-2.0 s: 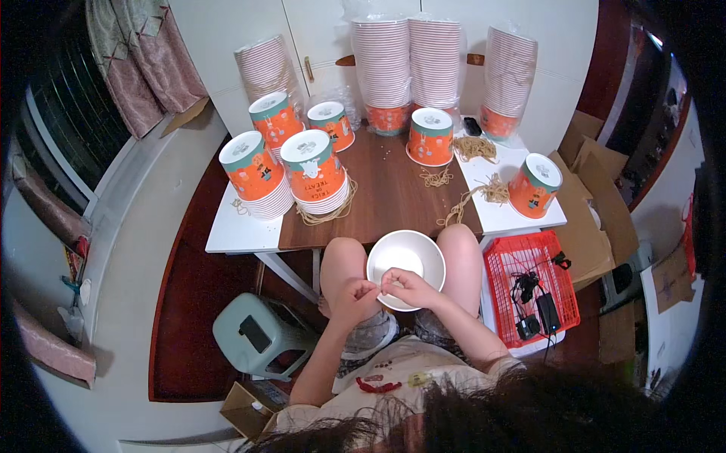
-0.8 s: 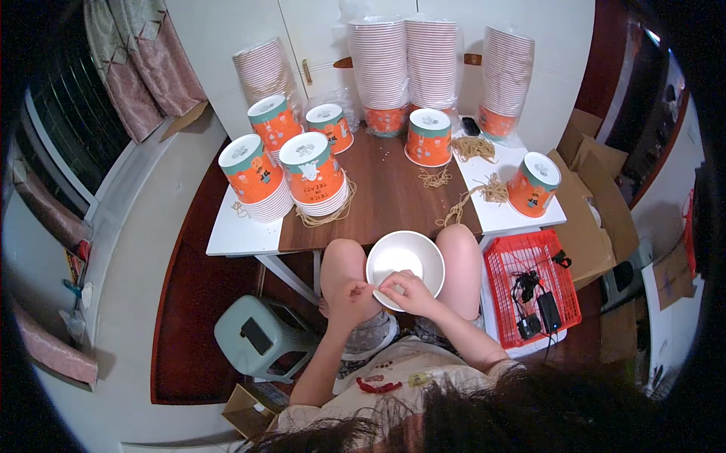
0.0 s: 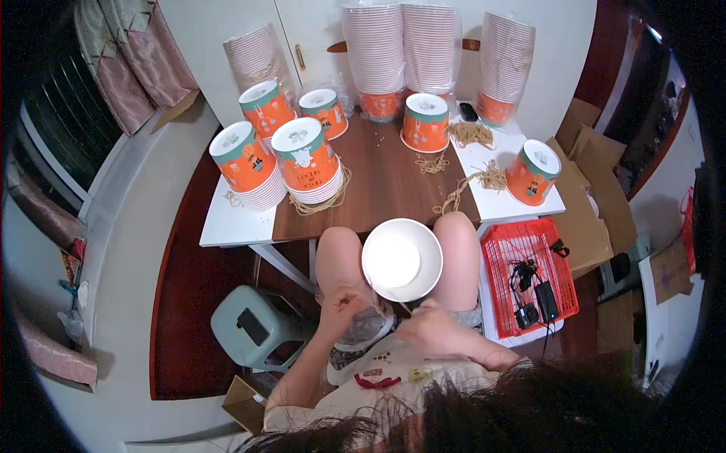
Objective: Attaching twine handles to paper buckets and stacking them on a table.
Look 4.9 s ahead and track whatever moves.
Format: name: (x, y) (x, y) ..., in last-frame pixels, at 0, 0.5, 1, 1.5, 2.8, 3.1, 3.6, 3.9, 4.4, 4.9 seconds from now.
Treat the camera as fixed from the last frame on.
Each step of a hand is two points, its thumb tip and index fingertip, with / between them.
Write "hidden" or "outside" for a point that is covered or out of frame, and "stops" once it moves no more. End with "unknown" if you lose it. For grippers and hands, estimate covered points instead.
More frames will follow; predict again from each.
orange paper bucket: (402, 259) (402, 259) (402, 259) (402, 259) (402, 259) (400, 267) (411, 256) (398, 275) (404, 280) (400, 281)
piece of twine: (378, 304) (374, 322) (375, 322) (376, 334) (377, 332) (382, 320) (464, 312) (463, 314) (420, 279) (412, 291)
left hand: (359, 298)/(361, 299) (372, 333)/(374, 336) (374, 323)/(375, 329) (364, 293)/(367, 296) (367, 294)/(369, 298) (368, 299)/(371, 306) (376, 265)/(366, 269) (410, 239)/(413, 237) (397, 276)/(403, 265) (399, 312)/(406, 316)
right hand: (401, 340)/(407, 336) (385, 375)/(391, 371) (389, 384)/(391, 378) (408, 399)/(405, 393) (419, 407)/(418, 394) (434, 388)/(432, 385) (488, 353)/(477, 349) (468, 342)/(460, 337) (431, 280)/(426, 274) (433, 276)/(427, 271)

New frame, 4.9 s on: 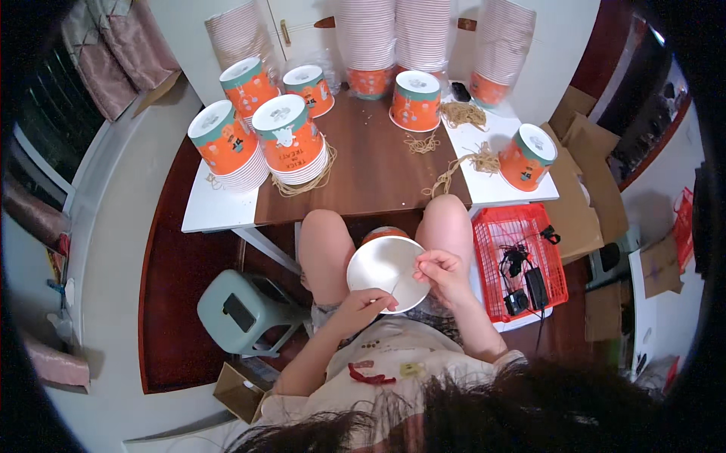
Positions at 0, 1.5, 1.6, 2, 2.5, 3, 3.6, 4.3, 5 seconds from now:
piece of twine: (400, 279) (404, 272) (404, 273) (404, 274) (365, 290) (367, 286) (362, 286) (361, 284) (384, 276)
left hand: (388, 300)/(395, 304) (341, 292)/(337, 288) (343, 292)/(339, 288) (347, 291)/(344, 286) (331, 298)/(331, 299) (362, 291)/(364, 284) (355, 282)/(357, 277) (358, 288)/(358, 286) (344, 285)/(345, 285)
right hand: (423, 263)/(417, 258) (358, 285)/(359, 281) unknown

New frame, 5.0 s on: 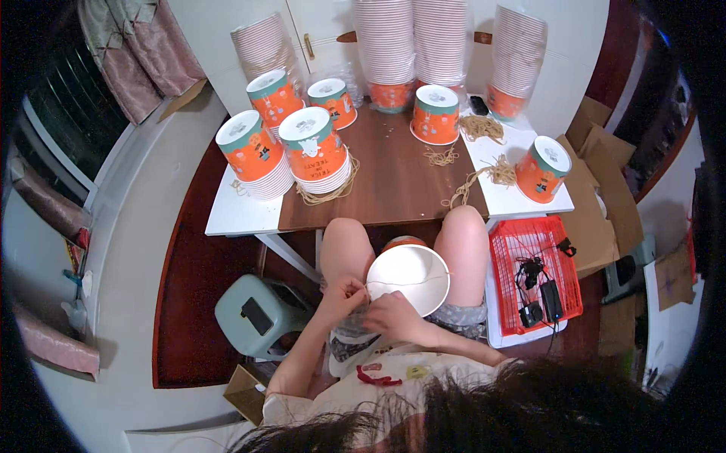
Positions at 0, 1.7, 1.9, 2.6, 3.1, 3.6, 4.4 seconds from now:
piece of twine: (403, 283) (424, 285) (424, 285) (424, 284) stops
right hand: (373, 322)/(371, 316) (378, 295)/(378, 292) (377, 295)/(378, 293) (378, 297)/(379, 294) stops

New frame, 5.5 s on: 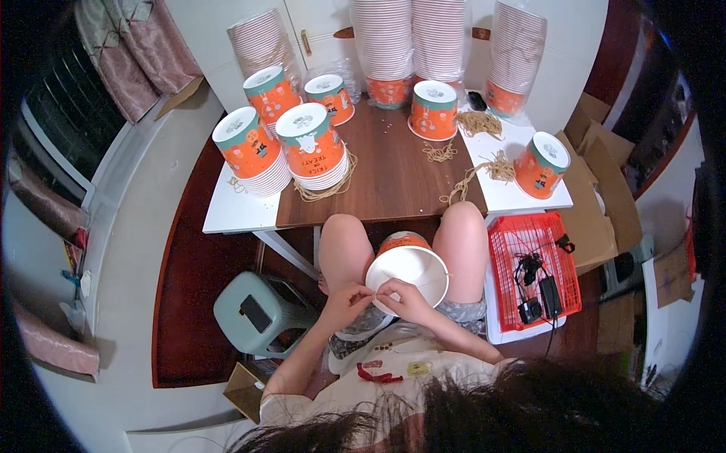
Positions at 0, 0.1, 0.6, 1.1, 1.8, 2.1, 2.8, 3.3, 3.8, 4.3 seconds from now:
piece of twine: (422, 276) (422, 277) (425, 282) (425, 284) (376, 307) (377, 309) stops
left hand: (371, 299)/(370, 293) (371, 298)/(371, 293) (370, 299)/(370, 294) (369, 296)/(368, 293) (367, 308)/(365, 303) (368, 312)/(366, 308) (371, 313)/(371, 307) (376, 318)/(378, 316) (377, 317)/(377, 315) (374, 315)/(372, 311)
right hand: (379, 298)/(381, 294) (381, 298)/(380, 295) (378, 300)/(377, 298) (380, 300)/(380, 295) (382, 309)/(381, 305) (382, 311)/(382, 306) stops

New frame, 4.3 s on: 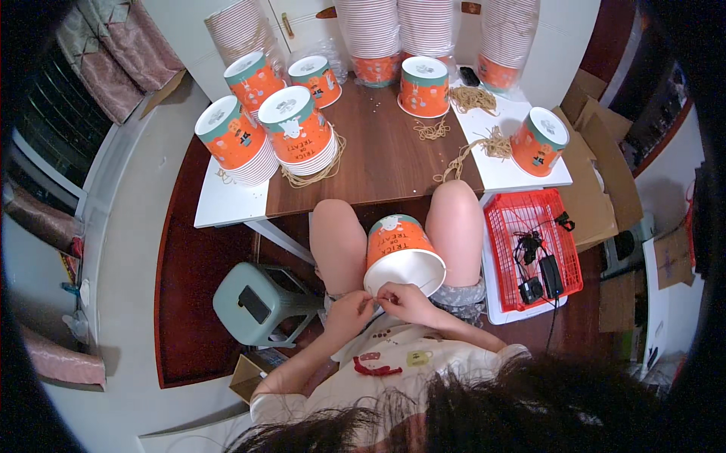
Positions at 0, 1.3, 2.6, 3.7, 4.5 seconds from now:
orange paper bucket: (404, 256) (405, 259) (401, 260) (397, 268) (260, 73)
piece of twine: (375, 300) (382, 304) (425, 307) (391, 312) (250, 121)
left hand: (371, 303)/(369, 298) (362, 306)/(361, 301) (364, 300)/(362, 306) (363, 293)/(364, 289) (247, 119)/(242, 119)
right hand: (382, 301)/(381, 296) (396, 318)/(396, 313) (403, 356)/(404, 350) (414, 314)/(409, 313) (305, 147)/(299, 137)

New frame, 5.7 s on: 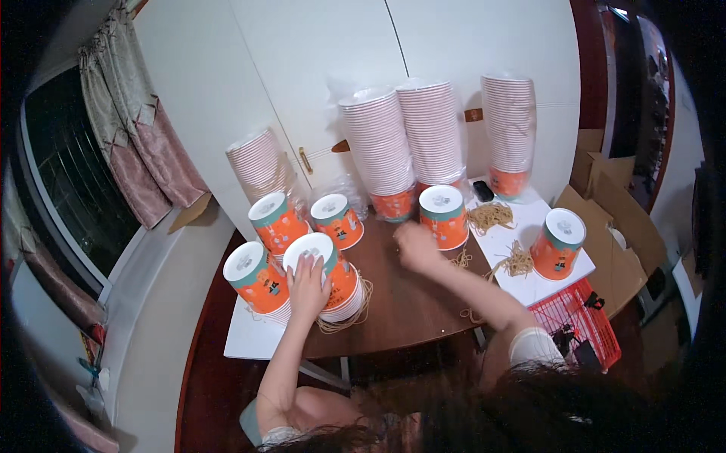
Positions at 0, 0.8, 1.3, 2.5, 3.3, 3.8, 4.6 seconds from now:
orange paper bucket: (444, 216) (401, 215) (411, 332) (427, 379) (430, 373) (442, 390) (444, 405)
piece of twine: hidden hidden hidden (459, 249) (437, 259) (428, 378) (411, 404)
left hand: (328, 280)/(319, 262) (364, 307)/(351, 290) (371, 344)/(367, 318) (373, 371)/(352, 347) (387, 388)/(379, 378) (405, 391)/(404, 379) (408, 419)/(404, 402)
right hand: (404, 251)/(404, 241) (435, 209)/(439, 205) (455, 307)/(450, 305) (452, 228)/(458, 227) (445, 258)/(446, 258) (430, 381)/(427, 381) (414, 404)/(414, 400)

